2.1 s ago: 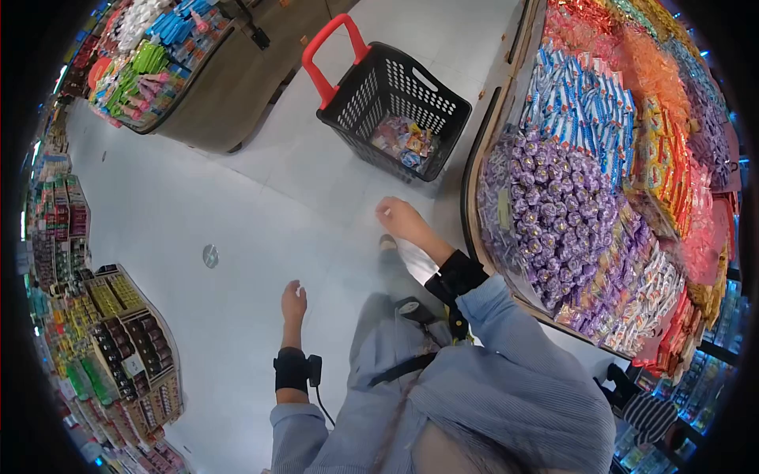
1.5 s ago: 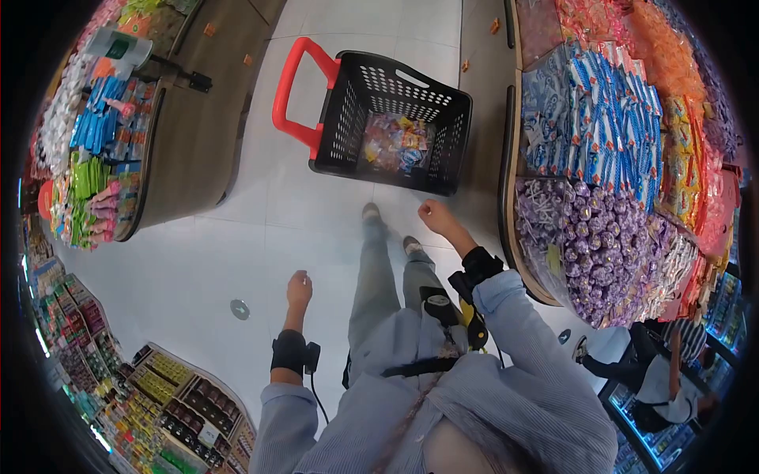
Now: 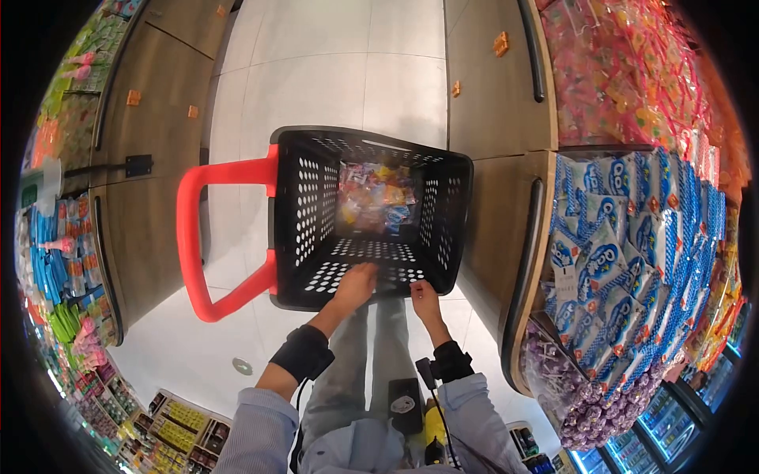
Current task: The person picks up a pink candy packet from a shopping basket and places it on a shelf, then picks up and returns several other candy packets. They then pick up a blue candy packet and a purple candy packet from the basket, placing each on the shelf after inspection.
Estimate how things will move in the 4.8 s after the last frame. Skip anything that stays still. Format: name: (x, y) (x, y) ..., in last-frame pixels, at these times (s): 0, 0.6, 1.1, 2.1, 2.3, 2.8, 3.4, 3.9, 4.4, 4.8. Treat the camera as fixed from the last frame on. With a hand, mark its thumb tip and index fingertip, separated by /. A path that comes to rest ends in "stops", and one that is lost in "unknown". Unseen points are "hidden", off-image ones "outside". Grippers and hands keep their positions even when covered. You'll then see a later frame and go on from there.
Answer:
purple and clear candy packet: hidden hidden hidden hidden (364, 195) (364, 214) (377, 271) outside outside outside
left hand: (373, 277)/(376, 269) (361, 241)/(363, 234) (359, 219)/(363, 214) (372, 199)/(367, 194) (369, 199)/(365, 196) (371, 211)/(363, 210) (380, 275)/(377, 259) outside outside outside
right hand: (413, 287)/(413, 284) (401, 267)/(401, 264) (403, 233)/(402, 233) (401, 223)/(399, 224) (404, 227)/(401, 228) (404, 230)/(402, 231) (455, 276)/(432, 269) outside outside outside

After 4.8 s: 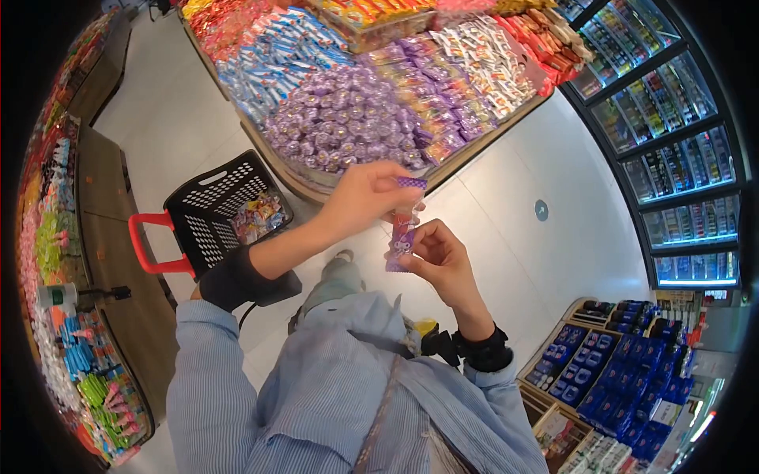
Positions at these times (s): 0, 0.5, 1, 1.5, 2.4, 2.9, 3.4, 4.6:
purple and clear candy packet: (404, 226) (512, 162) (534, 123) (557, 122) (508, 105) (509, 103) (475, 80) (408, 45)
left hand: (416, 194)/(415, 188) (524, 140)/(521, 145) (530, 96)/(530, 106) (548, 99)/(545, 107) (489, 90)/(488, 93) (514, 110)/(508, 93) (477, 87)/(474, 75) (417, 41)/(415, 35)
right hand: (402, 259)/(413, 243) (513, 187)/(518, 175) (538, 131)/(537, 126) (560, 125)/(558, 121) (516, 105)/(508, 100) (510, 101)/(504, 98) (508, 84)/(503, 86) (505, 85)/(501, 90)

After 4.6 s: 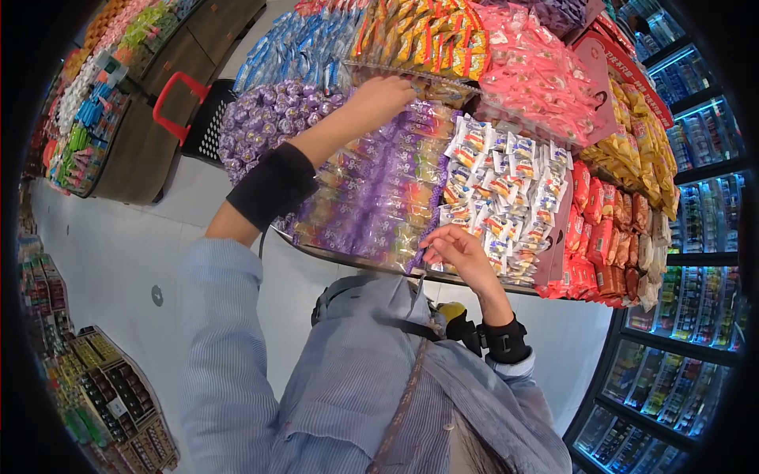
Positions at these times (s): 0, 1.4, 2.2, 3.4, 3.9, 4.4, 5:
purple and clear candy packet: (385, 107) (371, 122) stops
left hand: (403, 109)/(407, 101) (363, 127)/(369, 122) (360, 143)/(362, 136) (364, 144)/(376, 138) (360, 141)/(362, 136) (353, 144)/(356, 140) (391, 273)/(421, 243)

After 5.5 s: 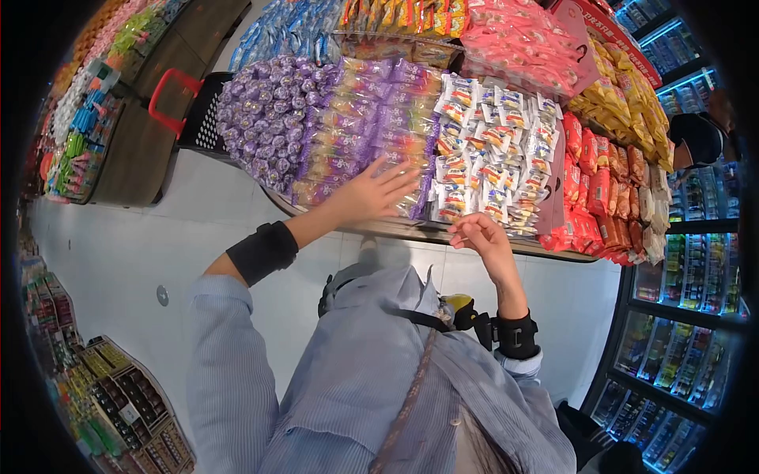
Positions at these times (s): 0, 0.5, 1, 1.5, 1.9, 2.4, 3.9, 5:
left hand: (396, 218)/(418, 184) (399, 225)/(416, 191) (343, 255)/(329, 223) (250, 284)/(226, 264) (175, 284)/(157, 269) (149, 269)/(135, 256) (172, 119)/(174, 110) (209, 117)/(212, 113)
right hand: (467, 223)/(458, 226) (469, 267)/(460, 267) (431, 297)/(425, 297) (347, 287)/(343, 288) (224, 244)/(227, 247) (184, 193)/(187, 196) (205, 107)/(204, 111) (258, 140)/(260, 143)

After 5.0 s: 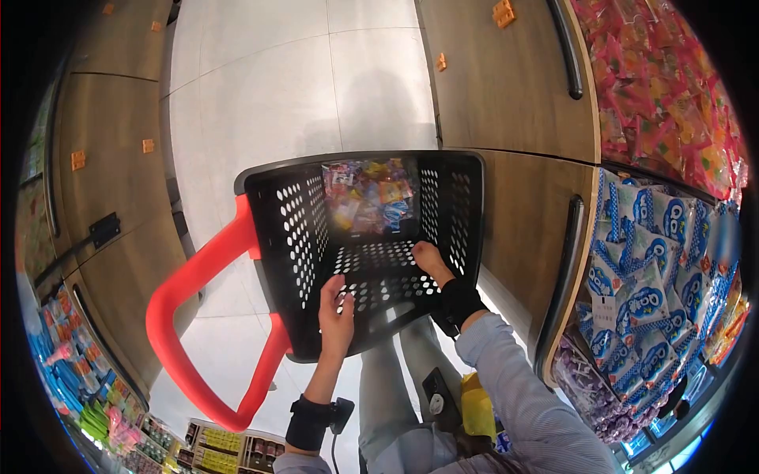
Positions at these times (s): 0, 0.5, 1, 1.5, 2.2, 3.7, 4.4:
blue and white QQ candy packet: (395, 213) (395, 213) (395, 213) (394, 212) (399, 217) outside outside
left hand: (349, 297)/(338, 277) (345, 233)/(343, 228) (361, 222)/(360, 219) (357, 218)/(354, 217) (364, 227)/(361, 226) outside outside
right hand: (413, 247)/(415, 249) (414, 235)/(413, 233) (406, 221)/(410, 218) (401, 214)/(406, 208) (402, 221)/(406, 221) outside outside

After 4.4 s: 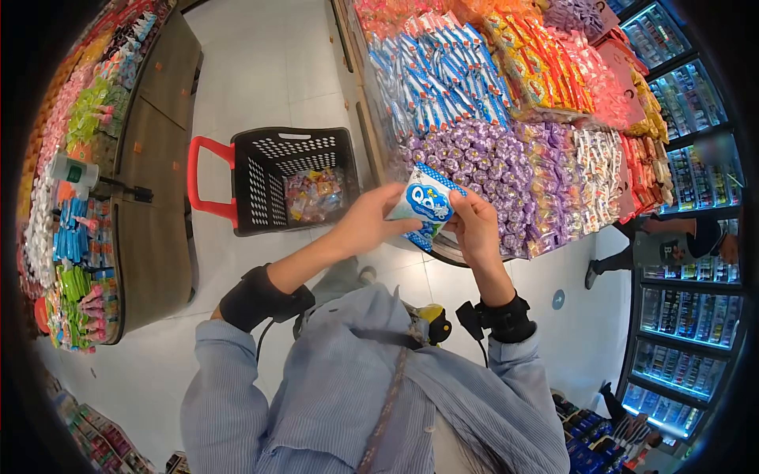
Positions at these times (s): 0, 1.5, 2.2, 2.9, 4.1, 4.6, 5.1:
blue and white QQ candy packet: (428, 199) (441, 131) (446, 66) (454, 78) (464, 57) (470, 54) (481, 51)
blue and white QQ candy packet: (422, 233) (386, 123) (393, 92) (401, 85) (396, 81) hidden hidden
left hand: (418, 226)/(419, 201) (387, 138)/(388, 131) (402, 100)/(386, 78) (415, 106)/(412, 87) (399, 103)/(407, 85) (421, 62)/(432, 59) (423, 80)/(428, 76)
right hand: (454, 192)/(438, 192) (455, 138)/(459, 125) (452, 68)/(454, 60) (462, 78)/(464, 68) (474, 72)/(478, 64) (478, 70)/(485, 64) (484, 59)/(488, 55)

